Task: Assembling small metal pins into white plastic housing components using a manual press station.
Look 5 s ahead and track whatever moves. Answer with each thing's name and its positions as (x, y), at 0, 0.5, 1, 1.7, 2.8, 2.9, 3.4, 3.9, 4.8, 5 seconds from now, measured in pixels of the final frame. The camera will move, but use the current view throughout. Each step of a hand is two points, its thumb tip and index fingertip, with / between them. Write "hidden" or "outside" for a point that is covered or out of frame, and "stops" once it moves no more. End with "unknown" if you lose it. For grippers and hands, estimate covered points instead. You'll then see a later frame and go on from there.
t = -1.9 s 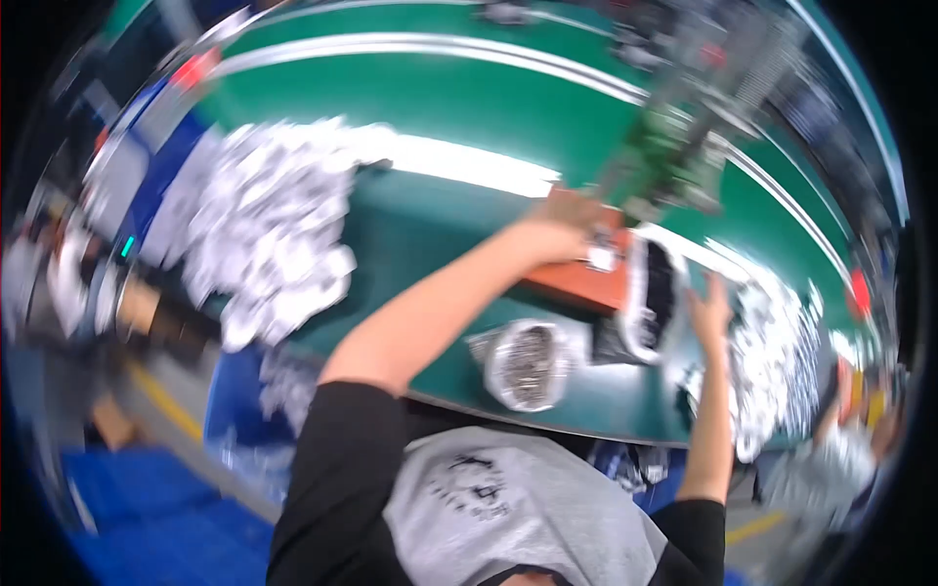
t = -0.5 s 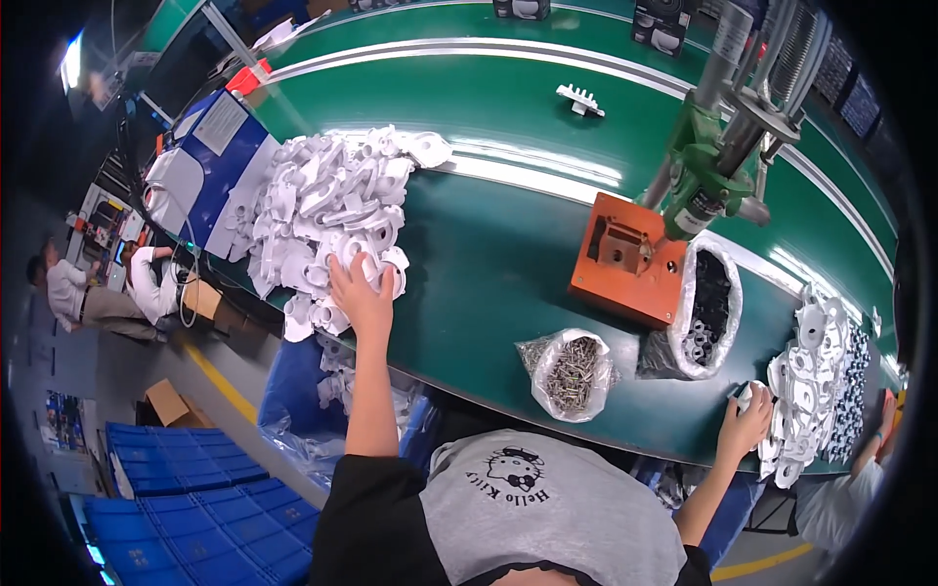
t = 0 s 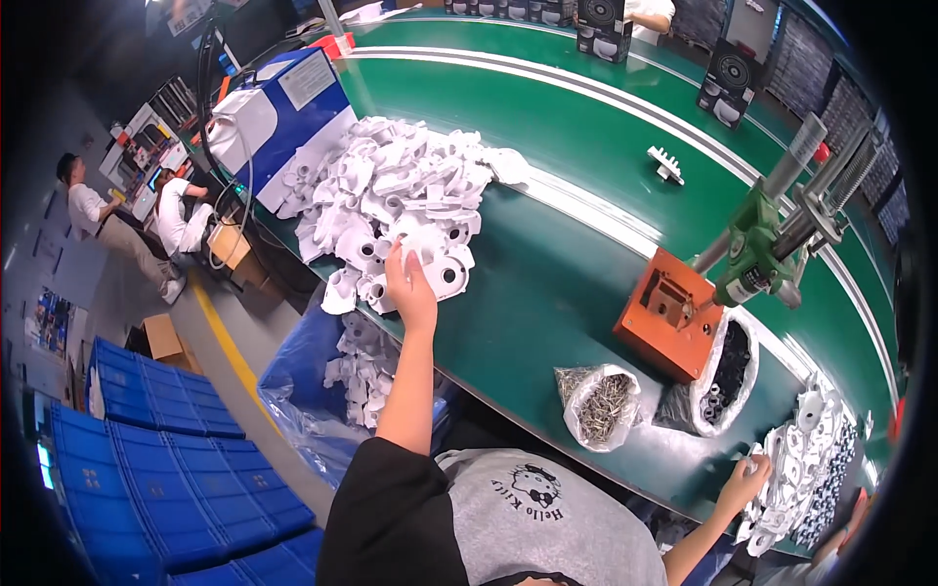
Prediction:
white plastic housing with socket: (422, 249) (525, 316) (619, 410) (606, 391) (682, 295) stops
white plastic plate with pegs: (753, 463) (715, 396) (668, 390) (631, 399) (686, 316) (684, 320) stops
small black plastic cap: hidden hidden hidden hidden hidden hidden (718, 339) (692, 308) stops
left hand: (412, 253)/(405, 243) (499, 268)/(512, 274) (652, 343)/(652, 361) (648, 407)/(656, 396) (662, 305)/(669, 302) (660, 310)/(665, 305) (662, 319)/(663, 310) (665, 317)/(670, 307) stops
right hand: (747, 464)/(756, 460) (717, 428)/(728, 397) (646, 434)/(676, 385) (613, 429)/(634, 405) (702, 390)/(709, 382) (701, 391)/(707, 386) (715, 345)/(716, 331) (693, 317)/(697, 311) (684, 320)/(689, 317) (682, 329)/(689, 320)

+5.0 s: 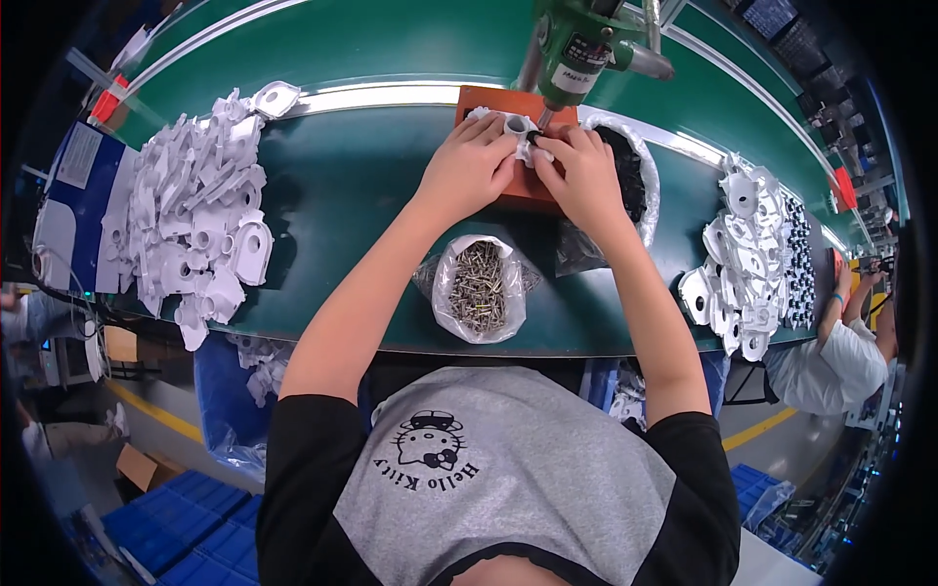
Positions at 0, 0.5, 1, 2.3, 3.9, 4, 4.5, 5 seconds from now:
white plastic housing with socket: (516, 129) (517, 128) (516, 128) (515, 126) (519, 124) (516, 126) (519, 132) (534, 136)
metal press lever with red knob: (652, 23) (652, 23) (652, 23) (652, 23) (711, 163) (686, 171) (682, 164) (659, 24)
small metal pin: hidden hidden (475, 248) (546, 130) hidden hidden hidden hidden
left hand: (508, 154)/(511, 138) (507, 153)/(512, 137) (509, 154)/(512, 138) (508, 154)/(513, 138) (512, 155)/(514, 143) (515, 157)/(517, 145) (511, 157)/(515, 140) (505, 151)/(503, 110)
right hand: (538, 159)/(542, 145) (485, 258)/(483, 250) (488, 256)/(490, 251) (550, 132)/(553, 129) (637, 337)/(670, 326) (632, 354)/(662, 330) (615, 343)/(639, 309) unknown

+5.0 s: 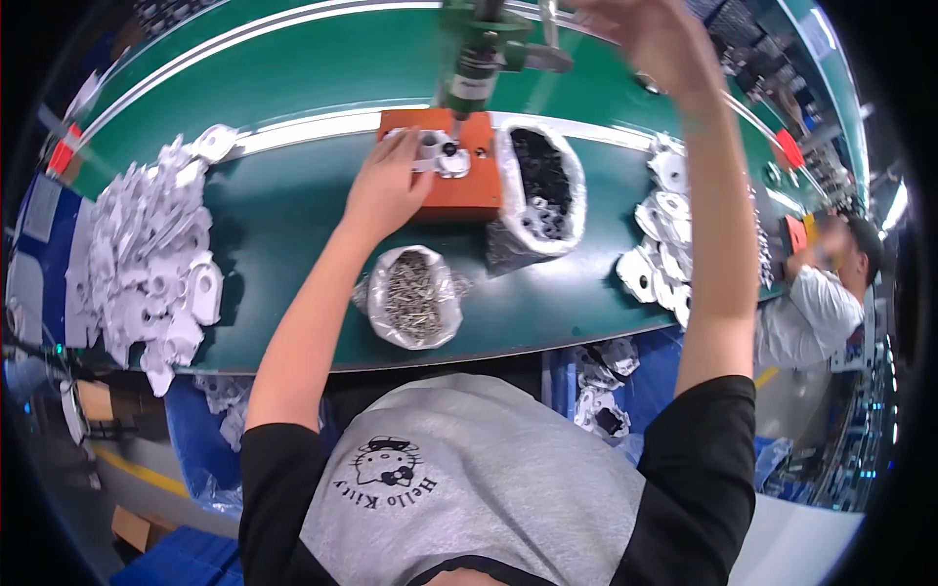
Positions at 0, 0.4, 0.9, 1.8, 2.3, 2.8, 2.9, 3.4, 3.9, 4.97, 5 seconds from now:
white plastic housing with socket: (431, 146) (430, 138) (356, 63) (557, 88) stops
white plastic plate with pegs: (453, 164) (449, 159) (358, 56) (558, 86) stops
white plastic housing with socket: (215, 142) (215, 142) (215, 142) (215, 143) (371, 256) (431, 287) (430, 273) (433, 267) (439, 271) (438, 139) (435, 140)
white plastic plate with pegs: (636, 274) (636, 274) (635, 269) (609, 258) (439, 278) (444, 287) (443, 271) (446, 266) (451, 269) (459, 154) (455, 158)
left hand: (423, 168)/(416, 129) (422, 161)/(414, 124) (372, 91)/(346, 70) (217, 138)/(223, 145) (339, 270)/(307, 226) (394, 300)/(402, 249) (398, 284)/(410, 248) (390, 250)/(423, 239) (406, 258)/(437, 250) (426, 167)/(421, 158) (427, 168)/(421, 159)
right hand: outside (607, 256)/(613, 216) (628, 280)/(631, 257) (640, 270)/(627, 246) (453, 267)/(427, 217) (458, 274)/(417, 236) (455, 261)/(420, 223) (463, 265)/(424, 228) (471, 267)/(431, 226) (514, 211)/(515, 204) (514, 211)/(515, 204)

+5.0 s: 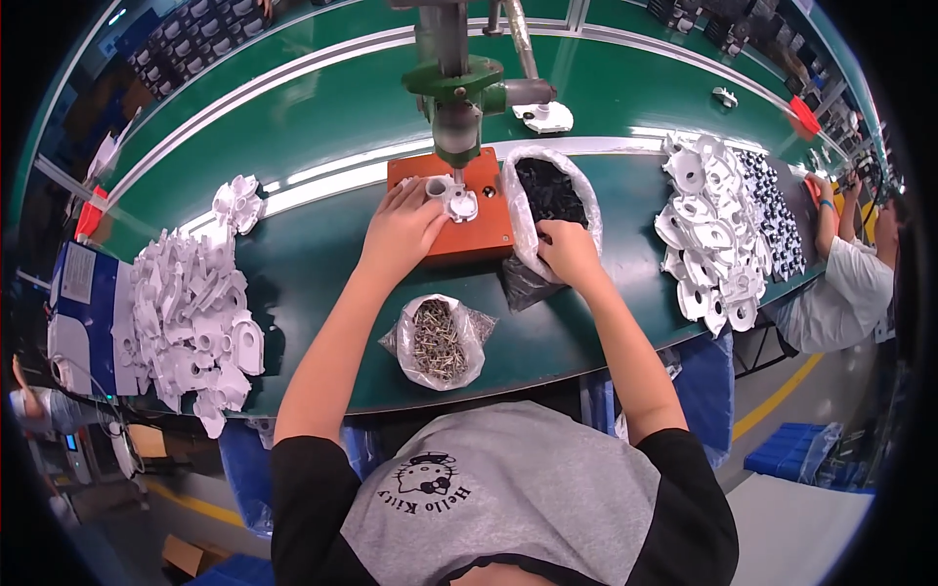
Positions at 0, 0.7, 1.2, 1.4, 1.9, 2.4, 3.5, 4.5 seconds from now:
small black plastic cap: hidden (552, 195) (464, 191) (466, 189) (456, 194) stops
small metal pin: hidden hidden hidden hidden hidden hidden (435, 351) (473, 183)
right hand: (535, 241)/(536, 234) (539, 199)/(544, 196) (473, 185)/(481, 180) (471, 184)/(474, 183) (459, 260)/(461, 253) (436, 368)/(429, 361) (445, 350)/(443, 346) (476, 181)/(481, 185)

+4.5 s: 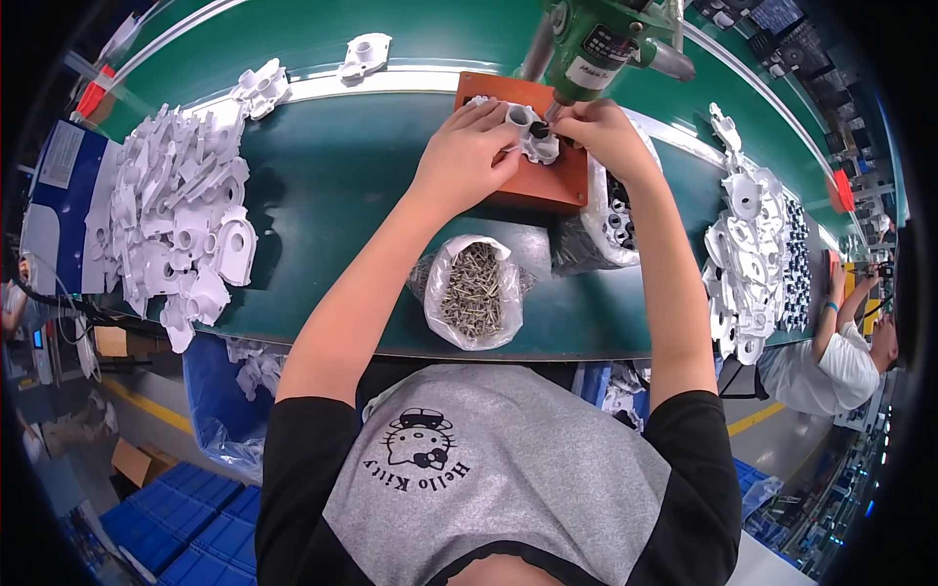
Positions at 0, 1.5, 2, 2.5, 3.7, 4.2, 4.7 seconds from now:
white plastic housing with socket: (520, 120) (509, 129) (518, 127) (414, 28) hidden hidden hidden
white plastic plate with pegs: (541, 148) (528, 154) (535, 150) (418, 31) hidden hidden hidden
white plastic housing with socket: (365, 54) (365, 54) (365, 54) hidden (414, 31) (521, 278) (512, 231)
white plastic plate with pegs: hidden hidden hidden (727, 292) (679, 292) (516, 269) (492, 222)
metal press lever with red knob: (677, 22) (693, 142) (679, 6) stops
left hand: (513, 149)/(508, 137) (498, 156)/(498, 143) (508, 153)/(505, 104) (420, 38)/(416, 5) (398, 37)/(381, 48) (473, 306)/(498, 224) (453, 249)/(461, 201)
right hand: (555, 123)/(557, 129) (662, 389)/(665, 356) (741, 56)/(705, 28) (720, 294)/(738, 282) (706, 295)/(692, 281) (550, 224)/(515, 211) (529, 222)/(509, 192)

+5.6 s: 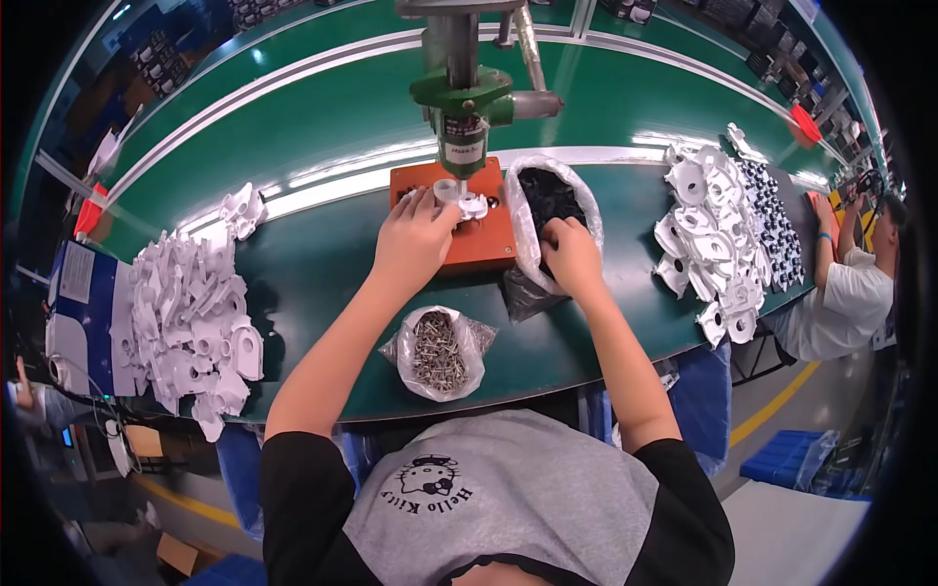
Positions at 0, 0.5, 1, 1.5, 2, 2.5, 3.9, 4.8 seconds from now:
small metal pin: hidden hidden hidden hidden (435, 350) (439, 337) (472, 192) hidden
right hand: (543, 244)/(549, 239) (482, 195)/(486, 189) (475, 234)/(469, 219) (446, 364)/(443, 355) (449, 353)/(447, 348) (445, 338)/(451, 331) (475, 197)/(476, 184) (595, 12)/(594, 3)

